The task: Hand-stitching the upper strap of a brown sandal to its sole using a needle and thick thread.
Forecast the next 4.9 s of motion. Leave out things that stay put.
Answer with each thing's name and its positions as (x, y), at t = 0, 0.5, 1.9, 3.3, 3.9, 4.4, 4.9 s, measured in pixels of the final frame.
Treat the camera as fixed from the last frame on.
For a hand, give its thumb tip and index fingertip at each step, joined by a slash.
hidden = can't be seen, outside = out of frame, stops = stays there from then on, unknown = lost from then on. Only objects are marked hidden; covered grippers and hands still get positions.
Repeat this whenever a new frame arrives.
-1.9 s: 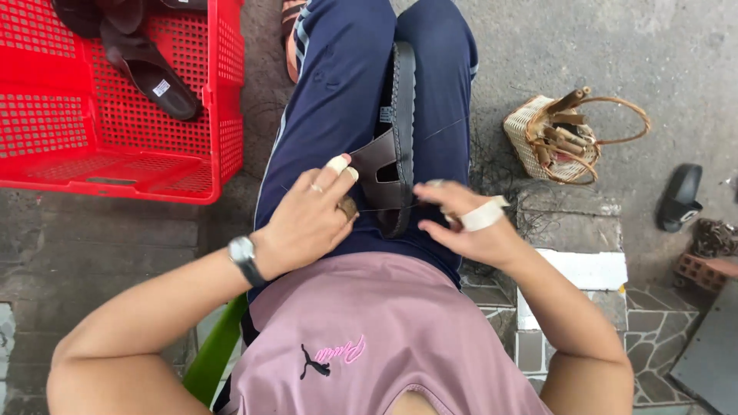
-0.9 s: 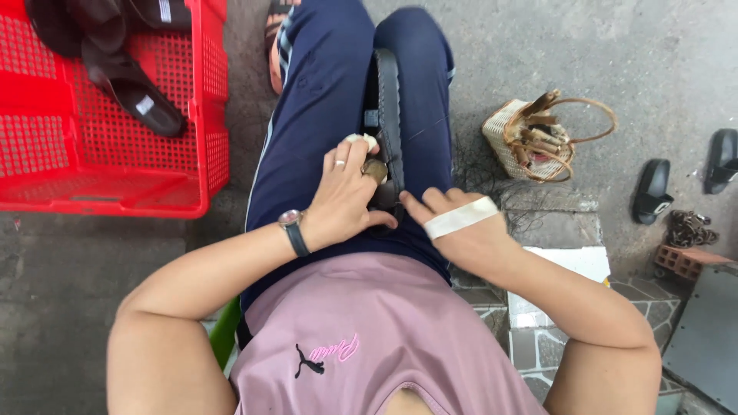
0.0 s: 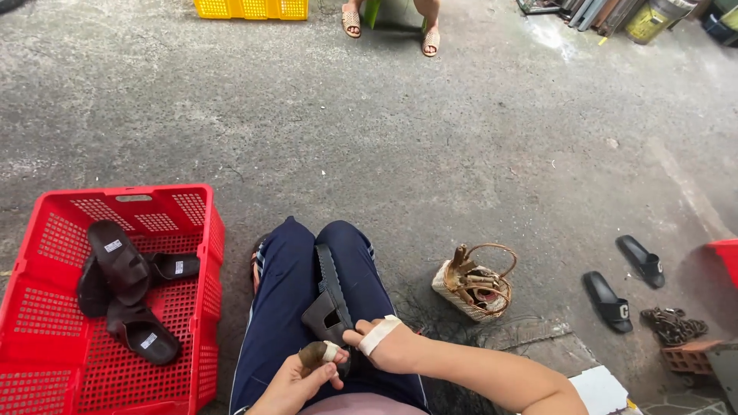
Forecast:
wooden-handled stitching needle: hidden hidden (352, 332) hidden (375, 337) (372, 330) (364, 344)
thick dark thread: hidden hidden (341, 355) (326, 346) (307, 331) hidden hidden
left hand: (333, 365)/(342, 360) (336, 365)/(334, 356) (338, 361)/(327, 353) (291, 354)/(293, 330) (278, 301)/(272, 328) (354, 365)/(334, 323) (359, 360)/(335, 323)
right hand: (366, 352)/(357, 343) (359, 346)/(355, 339) (354, 339)/(352, 335) (436, 310)/(432, 306) (364, 342)/(343, 327) (377, 335)/(355, 333) (367, 346)/(355, 344)

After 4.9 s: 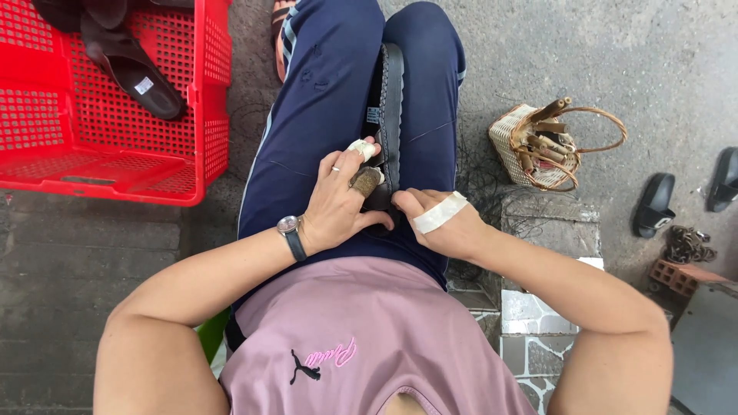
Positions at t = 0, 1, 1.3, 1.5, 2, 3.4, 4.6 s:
wooden-handled stitching needle: (406, 205) (409, 205) (414, 207) (410, 205) (404, 202) (436, 232) (706, 202)
thick dark thread: hidden hidden hidden hidden (377, 209) (347, 215) (344, 206)
left hand: (398, 228)/(380, 173) (398, 225)/(391, 168) (373, 217)/(363, 197) (371, 244)/(380, 241) (375, 222)/(362, 205) (323, 222)/(318, 226) (279, 197)/(280, 168)
right hand: (409, 209)/(395, 200) (419, 213)/(394, 198) (414, 213)/(404, 196) (412, 212)/(401, 198) (413, 202)/(398, 196) (421, 232)/(414, 219) (672, 144)/(649, 140)

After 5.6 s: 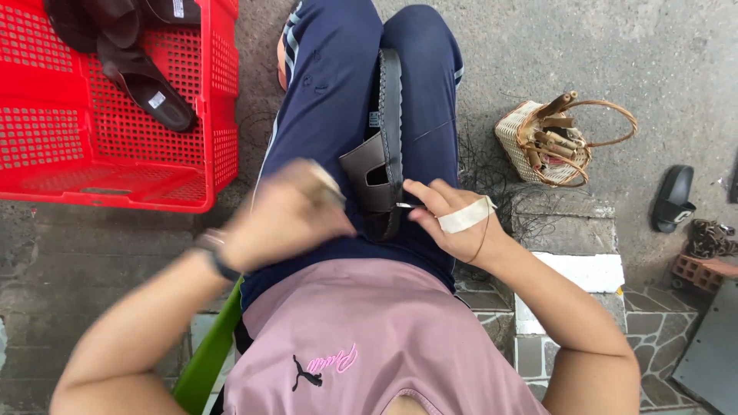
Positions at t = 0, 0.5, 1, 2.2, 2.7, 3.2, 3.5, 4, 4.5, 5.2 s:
brown sandal with black sole: (383, 150) (390, 137) (386, 147) (383, 147) (383, 150) (383, 150) (383, 150) (384, 147) (386, 145) (389, 136)
wooden-handled stitching needle: (417, 207) (416, 205) (412, 202) (406, 200) (423, 241) (418, 231) (415, 226) (411, 217) (430, 194) (409, 199)
thick dark thread: (482, 233) (391, 162) (457, 229) (434, 218) (367, 213) (347, 207) (359, 210) (379, 233) hidden hidden
left hand: (342, 219)/(317, 205) (395, 231)/(383, 182) (218, 164)/(210, 111) (379, 219)/(366, 201) (329, 221)/(347, 210) (231, 186)/(238, 173) (300, 210)/(310, 184) (373, 247)/(358, 259) (373, 215)/(364, 168) (404, 221)/(391, 170)
right hand: (416, 209)/(402, 186) (429, 216)/(405, 198) (419, 211)/(409, 201) (417, 205)/(400, 196) (412, 247)/(411, 252) (691, 203)/(693, 195) (611, 193)/(609, 177) (408, 200)/(384, 179) (430, 201)/(405, 193) (415, 205)/(396, 190)

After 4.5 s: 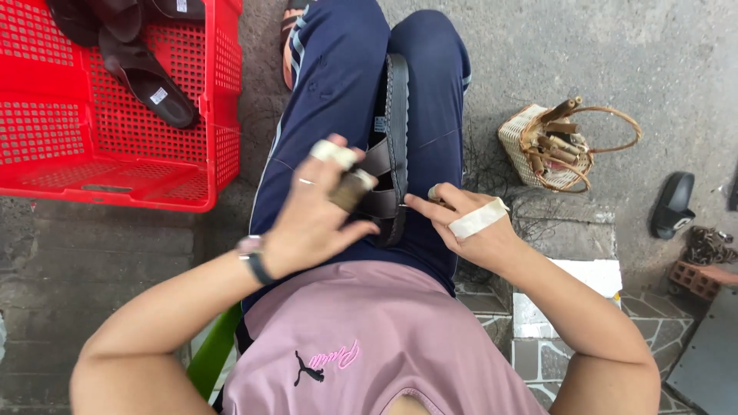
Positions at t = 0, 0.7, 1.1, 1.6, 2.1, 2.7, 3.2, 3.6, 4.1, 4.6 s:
wooden-handled stitching needle: (434, 203) (412, 205) (416, 207) (411, 199) (418, 204) (418, 202) (410, 208) (479, 208) (432, 215) (488, 261)
thick dark thread: hidden hidden hidden hidden hidden (402, 210) (411, 211) (419, 212) (404, 212) (431, 210)
left hand: (376, 223)/(369, 176) (407, 229)/(395, 178) (372, 252)/(375, 245) (382, 225)/(370, 213) (383, 228)/(369, 208) (380, 229)/(369, 208) (376, 227)/(363, 210) (350, 231)/(345, 236) (356, 224)/(342, 233) (354, 226)/(339, 232)
right hand: (433, 209)/(409, 200) (418, 212)/(400, 196) (419, 212)/(412, 204) (416, 204)/(411, 201) (427, 206)/(417, 200) (436, 205)/(417, 199) (423, 211)/(407, 204) (480, 236)/(442, 214) (423, 216)/(418, 205) (457, 262)/(451, 257)

